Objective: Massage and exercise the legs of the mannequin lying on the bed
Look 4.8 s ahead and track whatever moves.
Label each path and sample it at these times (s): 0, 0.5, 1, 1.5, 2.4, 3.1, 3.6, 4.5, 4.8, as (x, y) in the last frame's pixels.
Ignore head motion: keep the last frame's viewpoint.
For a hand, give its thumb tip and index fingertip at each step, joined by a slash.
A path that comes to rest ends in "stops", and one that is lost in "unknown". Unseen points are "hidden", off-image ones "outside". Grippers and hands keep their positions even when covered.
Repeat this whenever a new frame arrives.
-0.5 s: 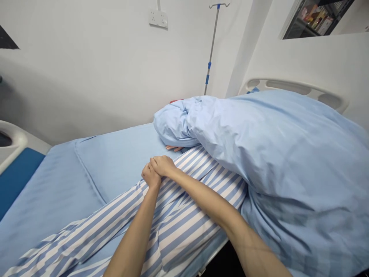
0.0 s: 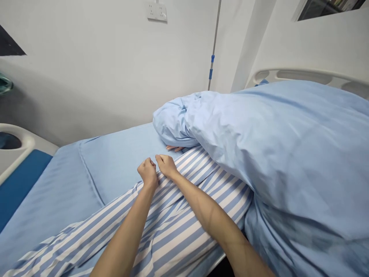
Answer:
left hand: (150, 160)/(153, 166) (159, 157)/(164, 165) (164, 152)/(169, 156) (172, 152)/(176, 156) (183, 147)/(188, 149) outside unknown
right hand: (156, 155)/(158, 165) (159, 154)/(161, 160) (170, 144)/(169, 154) (174, 146)/(171, 151) (188, 139)/(187, 146) (183, 151)/(185, 153) (132, 183)/(139, 192) (45, 227)/(57, 238) (46, 228)/(57, 236)

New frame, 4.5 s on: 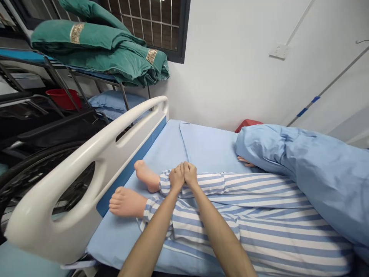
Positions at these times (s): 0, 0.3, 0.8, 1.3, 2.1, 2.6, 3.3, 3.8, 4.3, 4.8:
left hand: (181, 162)/(183, 168) (181, 165)/(182, 168) (184, 159)/(189, 168) (189, 163)/(192, 171) (200, 163)/(202, 170) (207, 162)/(207, 170) (211, 164)/(212, 173) (220, 163)/(221, 169) (226, 162)/(227, 170) (229, 163)/(230, 170)
right hand: (184, 161)/(184, 170) (183, 162)/(182, 169) (191, 161)/(191, 171) (195, 159)/(197, 168) (203, 160)/(205, 168) (212, 162)/(214, 169) (216, 164)/(215, 171) (225, 159)/(223, 166) (231, 160)/(227, 167) (232, 160)/(228, 165)

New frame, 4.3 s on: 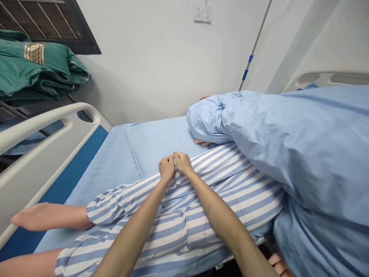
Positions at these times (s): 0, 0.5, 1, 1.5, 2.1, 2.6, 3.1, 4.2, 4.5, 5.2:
left hand: (171, 155)/(176, 163) (177, 155)/(180, 160) (184, 148)/(188, 155) (187, 151)/(189, 155) (196, 144)/(199, 150) (198, 146)/(200, 152) (208, 145)/(208, 148) (213, 142)/(214, 146) (212, 144)/(214, 153) (103, 225)/(108, 230)
right hand: (175, 152)/(174, 160) (176, 150)/(176, 157) (188, 143)/(189, 151) (188, 146)/(188, 152) (199, 139)/(200, 147) (201, 141)/(199, 148) (208, 138)/(207, 141) (216, 134)/(213, 138) (217, 136)/(213, 141) (166, 183)/(166, 194)

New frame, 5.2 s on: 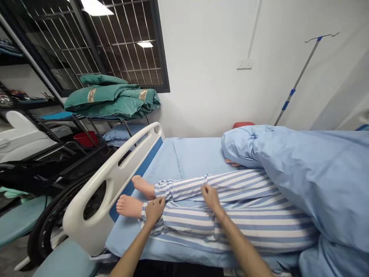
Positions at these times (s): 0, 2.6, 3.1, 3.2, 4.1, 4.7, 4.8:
left hand: (163, 199)/(164, 204) (155, 189)/(153, 199) (162, 199)/(163, 202) (162, 198)/(163, 203) unknown
right hand: (204, 184)/(202, 192) (158, 198)/(157, 205) (160, 195)/(159, 201) (164, 199)/(164, 204) (171, 198)/(169, 204) (177, 196)/(173, 204) (178, 196)/(175, 204)

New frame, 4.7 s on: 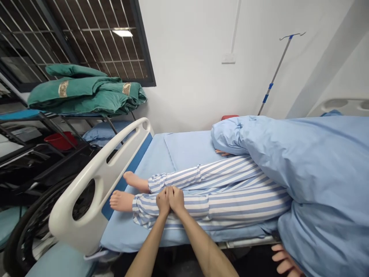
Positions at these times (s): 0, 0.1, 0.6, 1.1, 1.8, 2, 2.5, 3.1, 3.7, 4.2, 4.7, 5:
left hand: (169, 191)/(171, 197) (170, 190)/(172, 198) (175, 185)/(175, 194) unknown
right hand: (172, 188)/(168, 196) (173, 188)/(170, 196) (180, 188)/(177, 196) (184, 186)/(182, 194) (189, 184)/(186, 192) (191, 187)/(189, 193) (199, 184)/(196, 194) (198, 186)/(196, 195) (207, 181)/(206, 191) (212, 184)/(212, 194) (222, 179)/(223, 189) (224, 184)/(223, 194)

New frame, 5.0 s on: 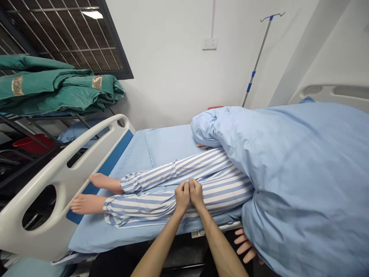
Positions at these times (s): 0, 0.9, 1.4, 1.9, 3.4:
left hand: (187, 183)/(186, 193) (191, 177)/(193, 186) (198, 187)/(198, 196) (208, 174)/(209, 183) (223, 173)/(226, 180)
right hand: (191, 179)/(190, 189) (198, 179)/(195, 187) (205, 172)/(207, 183) (213, 175)/(211, 184) (231, 170)/(231, 179)

